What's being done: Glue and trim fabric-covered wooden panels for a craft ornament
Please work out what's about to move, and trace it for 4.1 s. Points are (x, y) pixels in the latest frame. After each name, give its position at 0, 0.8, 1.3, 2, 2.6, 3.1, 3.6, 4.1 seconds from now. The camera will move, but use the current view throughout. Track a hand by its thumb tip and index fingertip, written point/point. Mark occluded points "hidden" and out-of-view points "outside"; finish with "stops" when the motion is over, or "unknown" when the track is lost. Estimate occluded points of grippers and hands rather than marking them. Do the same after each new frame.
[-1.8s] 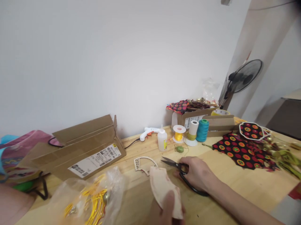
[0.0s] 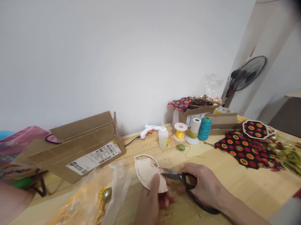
black-handled scissors: (185, 179) (185, 178) (183, 169) (184, 179) (184, 178) (183, 170) (183, 168) (191, 157)
fan-shaped fabric-covered panel: (150, 176) (152, 176) (161, 186) (150, 176) (150, 175) (152, 176) (146, 171) (149, 161)
left hand: (159, 172)/(168, 184) (161, 174)/(170, 186) (167, 178)/(175, 194) (160, 173)/(168, 186) (163, 175)/(169, 188) (163, 173)/(169, 188) (162, 170)/(163, 177) (169, 166)/(169, 167)
right hand: (185, 184)/(184, 181) (186, 181)/(185, 182) (181, 175)/(183, 174) (183, 182)/(183, 182) (183, 179)/(181, 176) (181, 176)/(179, 171) (176, 174)/(180, 171) (179, 156)/(181, 161)

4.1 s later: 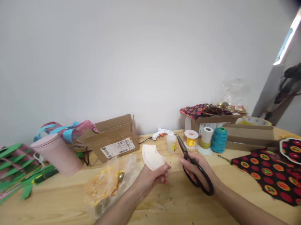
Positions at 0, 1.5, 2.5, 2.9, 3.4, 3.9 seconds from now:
black-handled scissors: (190, 162) (189, 158) (184, 168) (183, 174) stops
fan-shaped fabric-covered panel: (152, 157) (152, 156) (159, 168) (157, 168) (160, 172) (161, 174)
left hand: (168, 166)/(169, 167) (150, 155)/(152, 152) (163, 168)/(161, 160) (161, 167)/(159, 158) (165, 172)/(162, 163) (165, 173)/(163, 163)
right hand: (178, 158)/(181, 164) (181, 161)/(182, 159) (181, 175)/(181, 167) (180, 178)/(182, 172) (180, 177)/(183, 173) (181, 177)/(184, 175)

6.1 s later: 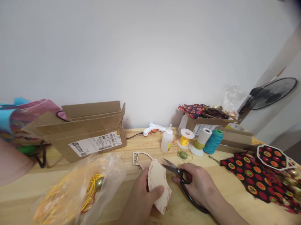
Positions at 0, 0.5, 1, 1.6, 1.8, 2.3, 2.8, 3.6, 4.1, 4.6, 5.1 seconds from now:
black-handled scissors: (182, 176) (183, 182) (184, 182) (192, 179) (194, 178) (197, 172) (197, 172) (189, 175) (183, 180) (182, 181) (183, 178)
fan-shaped fabric-covered panel: (159, 184) (151, 175) (151, 172) (155, 171) (162, 177) (174, 183) (174, 182) (159, 180) (158, 183) (155, 179) (155, 180)
left hand: (168, 187)/(163, 170) (158, 174)/(153, 162) (159, 172)/(153, 161) (162, 170)/(155, 157) (168, 178)/(162, 161) (168, 174)/(173, 167) (171, 180)/(176, 189) (163, 170)/(165, 171) (162, 171)/(162, 171) (159, 169)/(159, 168) (160, 169)/(159, 169)
right hand: (178, 175)/(181, 175) (180, 186)/(183, 184) (180, 191)/(183, 185) (182, 185)/(183, 180) (183, 179)/(182, 173) (183, 177)/(184, 168) (185, 176)/(184, 169) (181, 182)/(181, 170) (179, 187)/(181, 180) (178, 186)/(180, 181) (179, 182)/(181, 180)

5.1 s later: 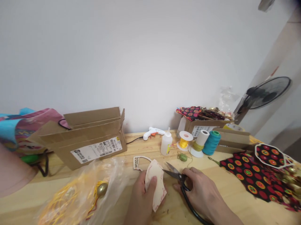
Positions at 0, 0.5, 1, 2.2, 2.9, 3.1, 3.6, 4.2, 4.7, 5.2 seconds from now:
black-handled scissors: (183, 181) (182, 184) (183, 184) (184, 182) (184, 185) (184, 182) (188, 179) (186, 182) (190, 175) (195, 175)
fan-shaped fabric-covered panel: (156, 184) (155, 181) (156, 184) (159, 192) (161, 195) (161, 196) (163, 194) (162, 195) (163, 194) (168, 176)
left hand: (160, 173)/(159, 173) (158, 172)/(157, 170) (161, 174)/(160, 174) (164, 181)/(161, 176) (166, 185)/(164, 176) (165, 184)/(163, 175) (168, 185)/(166, 177) (164, 185)/(166, 180) (166, 188)/(168, 181) (168, 182)/(167, 175)
right hand: (179, 185)/(182, 183) (179, 188)/(181, 184) (179, 187)/(180, 184) (180, 185)/(182, 183) (181, 186)/(184, 185) (181, 186)/(184, 185) (183, 180)/(185, 178) (179, 189)/(181, 180) (181, 179)/(181, 171) (178, 173)/(181, 167)

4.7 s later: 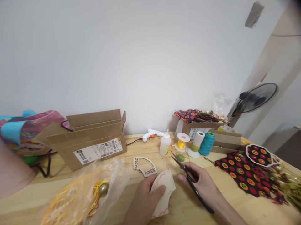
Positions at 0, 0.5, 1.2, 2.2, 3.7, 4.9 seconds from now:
black-handled scissors: (188, 173) (192, 172) (189, 185) (188, 184) (187, 183) (194, 177)
fan-shaped fabric-covered panel: (163, 191) (168, 174) (159, 176) (156, 176) (158, 179) (159, 175)
left hand: (166, 185)/(167, 179) (168, 179)/(167, 173) (166, 180)/(163, 184) (165, 179)/(163, 180) (166, 183)/(164, 185) (166, 178)/(163, 177)
right hand: (179, 177)/(179, 170) (177, 171)/(179, 166) (184, 197)/(184, 182) (182, 189)/(184, 184) (182, 188)/(184, 183) (186, 182)/(186, 174)

